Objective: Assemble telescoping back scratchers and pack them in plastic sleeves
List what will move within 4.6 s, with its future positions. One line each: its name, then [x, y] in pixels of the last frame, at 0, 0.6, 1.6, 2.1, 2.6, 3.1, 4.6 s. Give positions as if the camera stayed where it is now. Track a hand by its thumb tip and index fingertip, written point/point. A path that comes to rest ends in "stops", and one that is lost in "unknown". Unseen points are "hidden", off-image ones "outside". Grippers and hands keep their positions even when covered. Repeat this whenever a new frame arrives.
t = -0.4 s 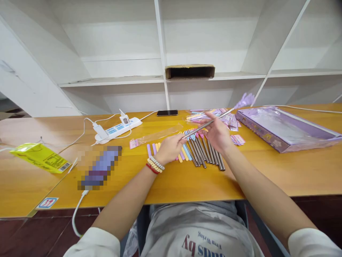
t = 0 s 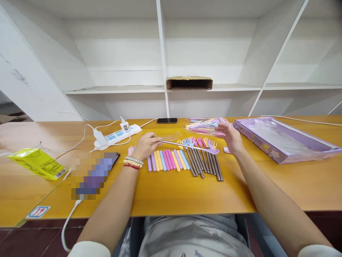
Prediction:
purple-claw back scratcher with bare metal shaft: [188, 146] [190, 148] [181, 138] [176, 131] [182, 133] [183, 135] [185, 143]
left hand: [161, 142]/[163, 139] [169, 148]/[167, 147] [156, 129]/[163, 134] [126, 127]/[129, 131] [113, 128]/[114, 133] [121, 126]/[124, 131] [120, 140]/[121, 137]
right hand: [229, 125]/[221, 124] [251, 125]/[223, 121] [205, 140]/[206, 139] [232, 131]/[233, 129] [260, 136]/[262, 134] [261, 133]/[258, 132] unknown

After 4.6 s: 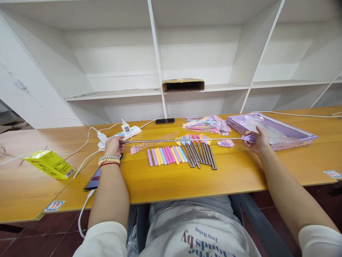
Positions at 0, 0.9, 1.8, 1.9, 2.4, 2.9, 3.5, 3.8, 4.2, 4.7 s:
purple-claw back scratcher with bare metal shaft: [183, 141] [197, 132] [187, 137] [189, 134] [209, 145] [203, 147] [200, 149] [206, 152] stops
left hand: [124, 141]/[124, 138] [162, 125]/[162, 130] [173, 129]/[175, 134] [174, 130]/[177, 135] [185, 144]/[183, 143] [198, 161]/[196, 150] [198, 163]/[197, 152] [182, 144]/[181, 141] [182, 149]/[178, 145] [184, 146]/[180, 145]

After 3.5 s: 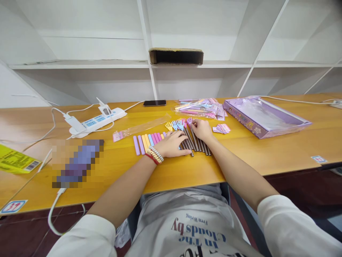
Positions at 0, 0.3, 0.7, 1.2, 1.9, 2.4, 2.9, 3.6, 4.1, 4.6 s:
clear plastic sleeve: [142, 127] [142, 127] [142, 127] [142, 127] [142, 127] [142, 127] [141, 127] [194, 126] [189, 154] [171, 163]
back scratcher with purple claw and purple handle: hidden hidden hidden [192, 103] [198, 98] [192, 124] [193, 130] stops
clear plastic sleeve with pink header: hidden hidden hidden [194, 103] [200, 98] [195, 123] [195, 129] stops
pink label card: [120, 136] [120, 136] [120, 136] [120, 136] [120, 136] [120, 136] [150, 133] [223, 128] [170, 111] [178, 119]
left hand: [191, 151]/[189, 139] [173, 130]/[172, 126] [173, 135]/[169, 131] [175, 133]/[170, 131] [164, 120]/[163, 120] [164, 122]/[162, 129] [133, 132]/[130, 130] [163, 129]/[166, 129] [171, 123]/[166, 115] [176, 125]/[174, 136]
right hand: [191, 123]/[192, 124] [203, 118]/[201, 121] [201, 115]/[199, 115] [192, 109]/[190, 105] [200, 99]/[196, 97] [193, 125]/[189, 123] [195, 131]/[188, 129] [196, 116]/[187, 127] [176, 137]/[174, 132] [182, 131]/[185, 123]

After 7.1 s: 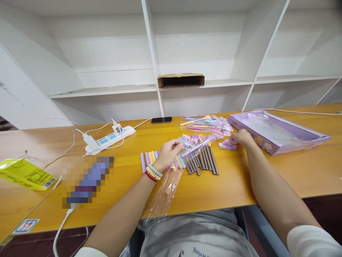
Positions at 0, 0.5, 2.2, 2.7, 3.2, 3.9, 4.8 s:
clear plastic sleeve: [167, 187] [169, 187] [267, 122] [263, 122] [256, 122] stops
back scratcher with purple claw and purple handle: [198, 146] [198, 146] [198, 146] [198, 146] [198, 146] [201, 146] [192, 153]
clear plastic sleeve with pink header: [201, 145] [201, 145] [201, 145] [201, 145] [201, 145] [203, 145] [190, 157]
left hand: [183, 144]/[183, 148] [185, 147]/[185, 150] [176, 141]/[175, 144] [180, 145]/[179, 148] [181, 146]/[181, 148] [181, 151]/[181, 152] [187, 150]/[189, 154]
right hand: [233, 138]/[235, 138] [196, 139]/[195, 143] [260, 117]/[266, 116] unknown

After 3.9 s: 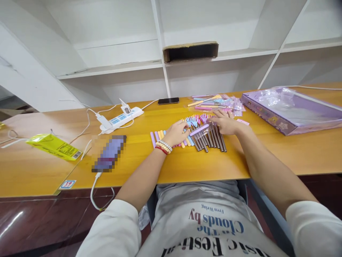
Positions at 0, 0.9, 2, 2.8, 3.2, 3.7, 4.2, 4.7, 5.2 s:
back scratcher with purple claw and purple handle: [208, 126] [200, 131] [172, 109] [179, 117] [183, 117] [202, 109] [226, 100] [216, 111] [249, 103]
clear plastic sleeve with pink header: [210, 125] [198, 136] [168, 106] [169, 115] [170, 116] [157, 114] [182, 135] [191, 150] [212, 121]
left hand: [189, 130]/[189, 131] [195, 128]/[196, 132] [185, 116]/[183, 116] [178, 113]/[174, 114] [169, 109]/[170, 113] [152, 113]/[156, 113] [182, 120]/[182, 126] [201, 140]/[196, 146] [200, 140]/[195, 145]
right hand: [222, 129]/[207, 122] [207, 121]/[199, 121] [196, 129]/[195, 128] [197, 127]/[198, 126] [202, 120]/[201, 122] [217, 111]/[219, 117] [220, 113]/[220, 108] [201, 120]/[213, 119] [230, 101]/[242, 106]

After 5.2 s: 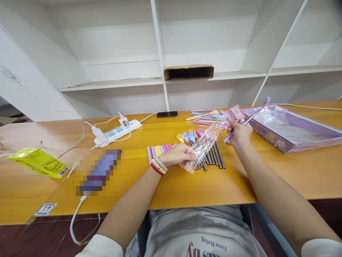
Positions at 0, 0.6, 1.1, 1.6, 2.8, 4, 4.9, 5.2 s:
back scratcher with purple claw and purple handle: [247, 121] [199, 140] [200, 130] [202, 128] [203, 128] [206, 126] [198, 133] [196, 132]
clear plastic sleeve with pink header: [211, 137] [185, 133] [188, 131] [188, 136] [192, 147] [211, 173] [209, 174] [199, 173]
left hand: [200, 158]/[194, 163] [188, 135]/[189, 140] [191, 138]/[194, 142] [194, 141]/[194, 139] [192, 154]/[198, 135] [198, 153]/[195, 159] [186, 133]/[186, 142] [190, 137]/[190, 143]
right hand: [228, 118]/[240, 123] [195, 152]/[188, 145] [194, 143]/[195, 144] [194, 141]/[197, 138] [197, 136]/[199, 135] [198, 141]/[200, 137] [195, 146]/[193, 139] [194, 143]/[194, 141]

